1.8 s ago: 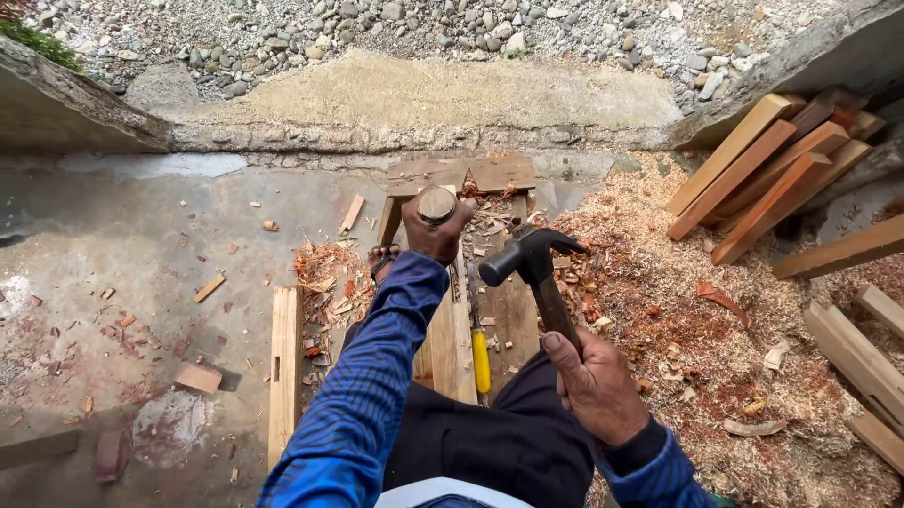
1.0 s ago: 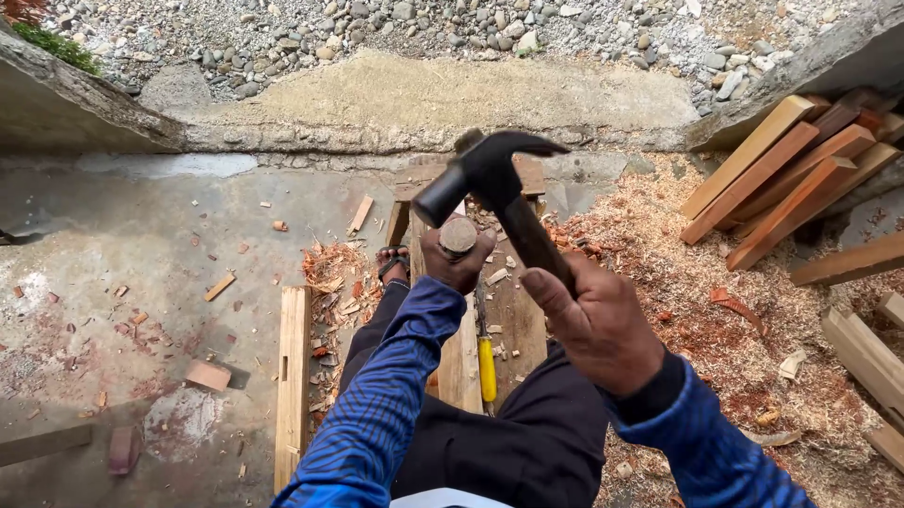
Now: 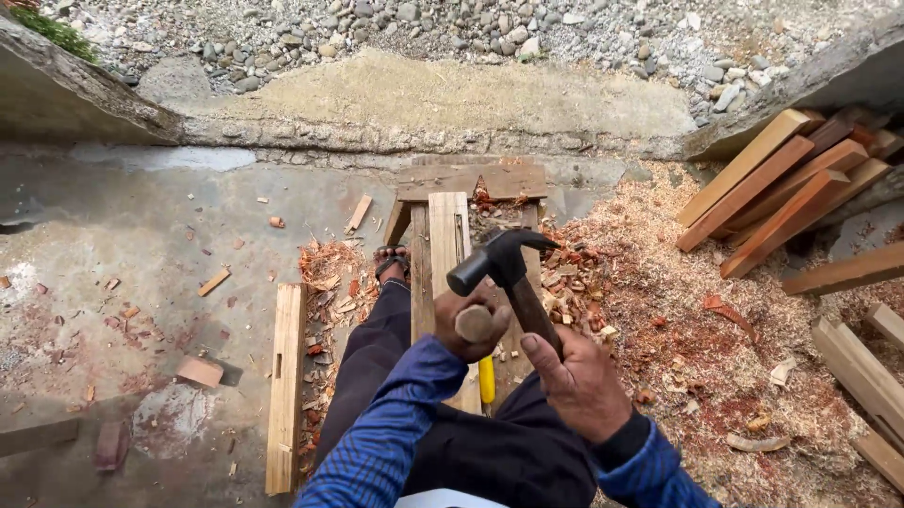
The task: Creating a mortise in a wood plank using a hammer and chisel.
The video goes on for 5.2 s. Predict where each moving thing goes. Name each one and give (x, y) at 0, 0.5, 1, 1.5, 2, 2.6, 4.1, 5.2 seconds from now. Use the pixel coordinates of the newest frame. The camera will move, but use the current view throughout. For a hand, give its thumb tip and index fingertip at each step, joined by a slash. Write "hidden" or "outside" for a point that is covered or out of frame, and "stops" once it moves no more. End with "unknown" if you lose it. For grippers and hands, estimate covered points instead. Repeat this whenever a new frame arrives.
claw hammer: (520, 286) (551, 306) (566, 264) (537, 223) (512, 314) (549, 314) (547, 254) (497, 313)
wide chisel with wooden handle: (473, 323) (454, 218) (458, 240) (460, 250) (473, 325) (452, 239) hidden (452, 305)
left hand: (505, 297)/(496, 273) (489, 214)/(477, 221) (491, 239)/(481, 237) (491, 242)/(481, 234) (494, 273)/(489, 258) (490, 239)/(473, 247) (492, 260)/(478, 237) (496, 296)/(484, 267)
right hand: (526, 335)/(539, 356) (556, 362)/(551, 385) (575, 339)/(555, 337) (557, 309)/(549, 310) (521, 355)/(545, 373) (556, 372)/(548, 391) (563, 345)/(550, 310) (517, 364)/(543, 371)

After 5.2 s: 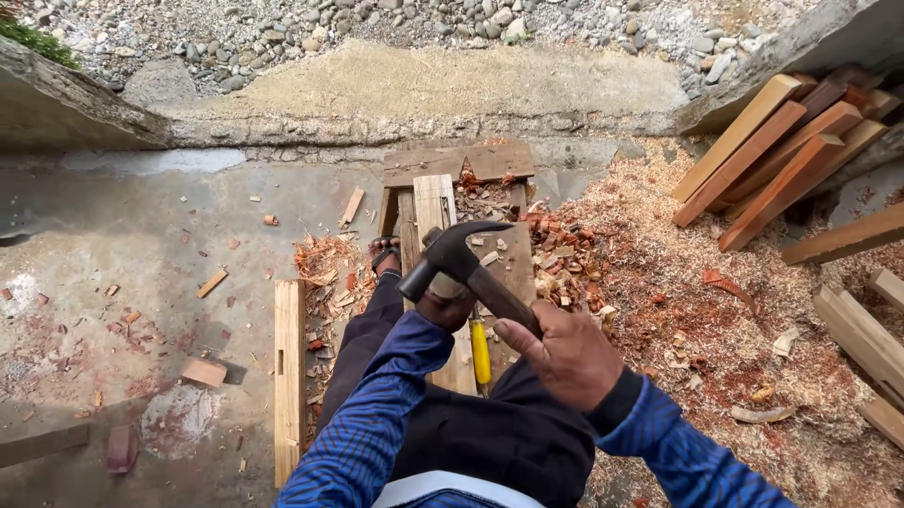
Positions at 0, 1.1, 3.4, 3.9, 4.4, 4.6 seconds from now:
claw hammer: (480, 279) (539, 341) hidden hidden (520, 390) (517, 391)
wide chisel with wooden handle: (445, 286) (445, 258) (493, 249) stops
narrow chisel with yellow handle: (477, 333) (477, 333) (473, 313) (462, 320) (450, 317) (448, 310)
left hand: (487, 274)/(473, 245) (482, 258)/(466, 248) (490, 351)/(501, 339) (498, 367)/(491, 354) (484, 365)/(483, 352) (488, 359)/(485, 347)
right hand: (501, 326)/(529, 334) (540, 375)/(544, 398) unknown

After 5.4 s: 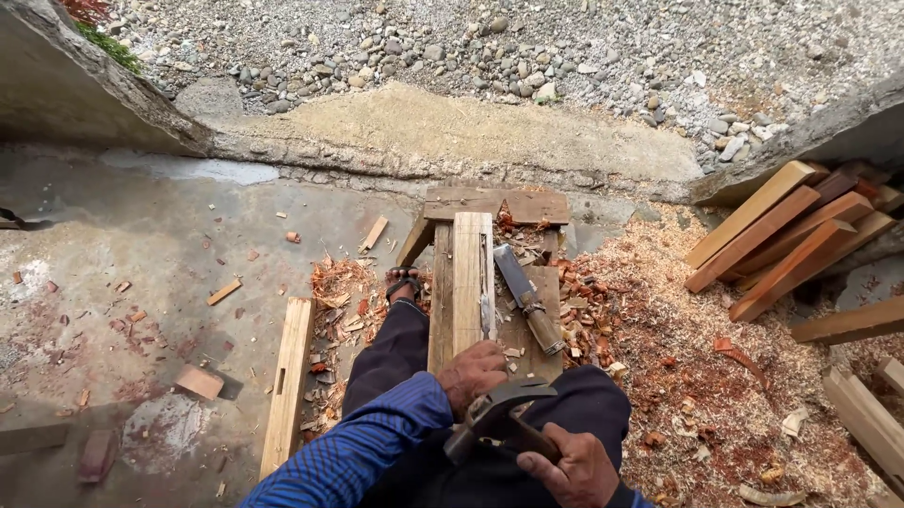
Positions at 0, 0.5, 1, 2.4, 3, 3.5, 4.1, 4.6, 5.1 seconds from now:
claw hammer: (514, 425) (536, 478) (508, 479) (507, 396) (535, 456) (531, 477) (557, 493) (521, 417) (516, 443)
narrow chisel with yellow handle: (489, 344) (486, 364) (485, 365) (483, 310) (518, 334) (503, 364) (508, 353) (495, 350) (488, 354)
left hand: (500, 407)/(506, 386) (512, 409)/(495, 392) (496, 403)/(489, 390) (493, 363)/(498, 353) (552, 376)/(525, 357) (539, 414)/(512, 396) (548, 395)/(521, 382) (528, 387)/(505, 374) (511, 399)/(500, 386)
right hand: (526, 460)/(552, 460) (529, 479)/(551, 454) (516, 503)/(549, 474) (522, 419)/(549, 407) (538, 488)/(544, 461) (536, 501)/(539, 470) (558, 503)/(559, 475) (532, 444)/(561, 432) (524, 471)/(558, 453)

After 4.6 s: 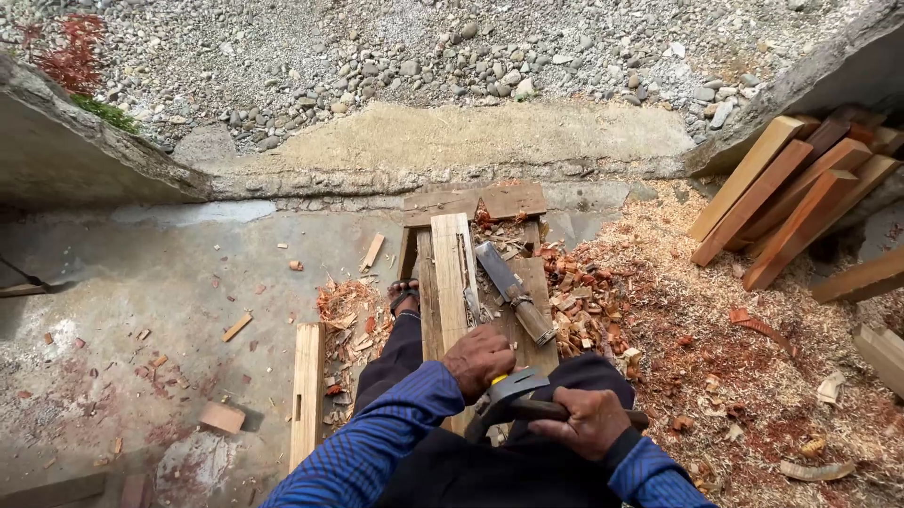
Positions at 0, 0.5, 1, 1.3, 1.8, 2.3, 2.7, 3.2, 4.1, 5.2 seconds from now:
claw hammer: (520, 405) (520, 432) (503, 395) (517, 465) (501, 409) (511, 467) (534, 494) (510, 390) (509, 390) (533, 461)
narrow chisel with yellow handle: (486, 341) (483, 348) (475, 317) (481, 360) (475, 333) (477, 347) (477, 355) (472, 323) stops
left hand: (522, 374)/(498, 364) (510, 389)/(497, 377) (501, 361)/(491, 352) (512, 402)/(488, 384) (495, 382)/(483, 370) (501, 383)/(487, 369) (504, 383)/(486, 372) (485, 363)/(486, 354) (502, 372)/(488, 362) (505, 356)/(485, 342)
right hand: (533, 430)/(562, 416) (529, 459)/(563, 437) (516, 428)/(544, 411) (522, 492)/(555, 458) (514, 428)/(536, 408) (519, 476)/(547, 446) (527, 492)/(551, 452) (523, 416)/(553, 395) (527, 426)/(557, 402) (527, 474)/(552, 445)

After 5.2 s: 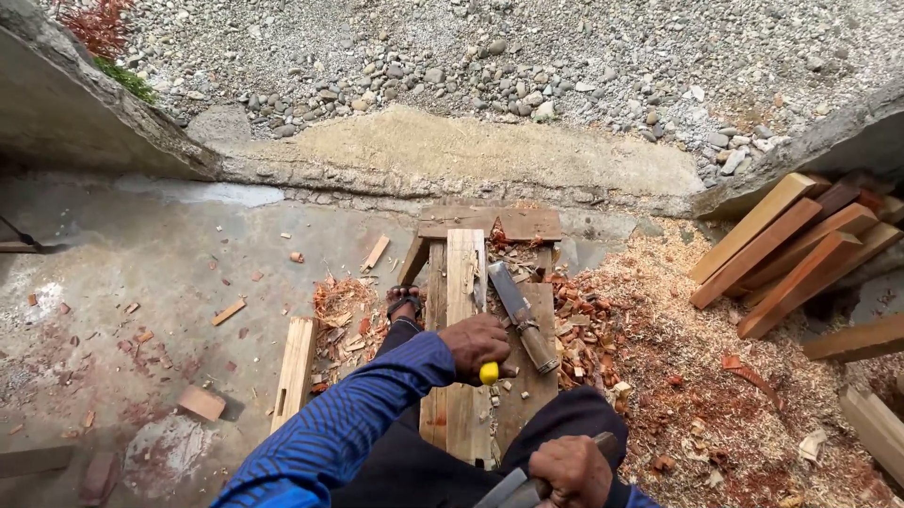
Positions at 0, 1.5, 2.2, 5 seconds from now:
claw hammer: (530, 487) (511, 390) (527, 440) (561, 492)
narrow chisel with yellow handle: (483, 339) (484, 330) (435, 269) (499, 371)
pale wood plank with long mortise: (466, 339) (466, 339) (483, 349) (470, 330)
left hand: (511, 377)/(491, 360) (501, 365)/(498, 353) (469, 272)/(477, 241) (537, 424)/(511, 405)
right hand: (522, 500)/(549, 473) (525, 421)/(552, 414) (543, 469)/(562, 474) outside

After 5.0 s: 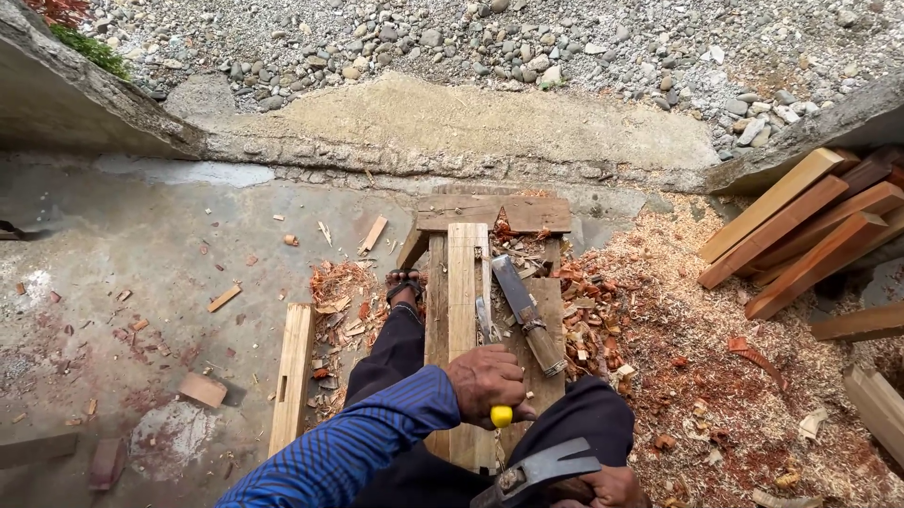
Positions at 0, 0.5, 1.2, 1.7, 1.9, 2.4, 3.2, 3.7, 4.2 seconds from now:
claw hammer: (554, 477) (524, 420) (515, 410) (506, 418) (520, 425) (494, 404) (511, 397) (513, 447) (523, 462)
narrow chisel with yellow handle: (493, 367) (485, 360) (479, 340) (479, 335) (480, 347) (478, 323) (482, 332) (485, 336) (481, 346)
left hand: (531, 422)/(505, 401) (498, 411)/(503, 386) (506, 405)/(484, 389) (492, 387)/(492, 375) (501, 397)/(485, 378) (495, 378)/(492, 368) (491, 358)/(495, 347) (506, 379)/(492, 362) (490, 387)/(488, 377)
right hand: outside/(576, 507) (530, 446)/(552, 430) (524, 454)/(542, 431) (517, 453)/(545, 431) (525, 438)/(549, 424) (514, 434)/(546, 413) (528, 426)/(551, 414) (522, 469)/(540, 441) (522, 479)/(542, 443)

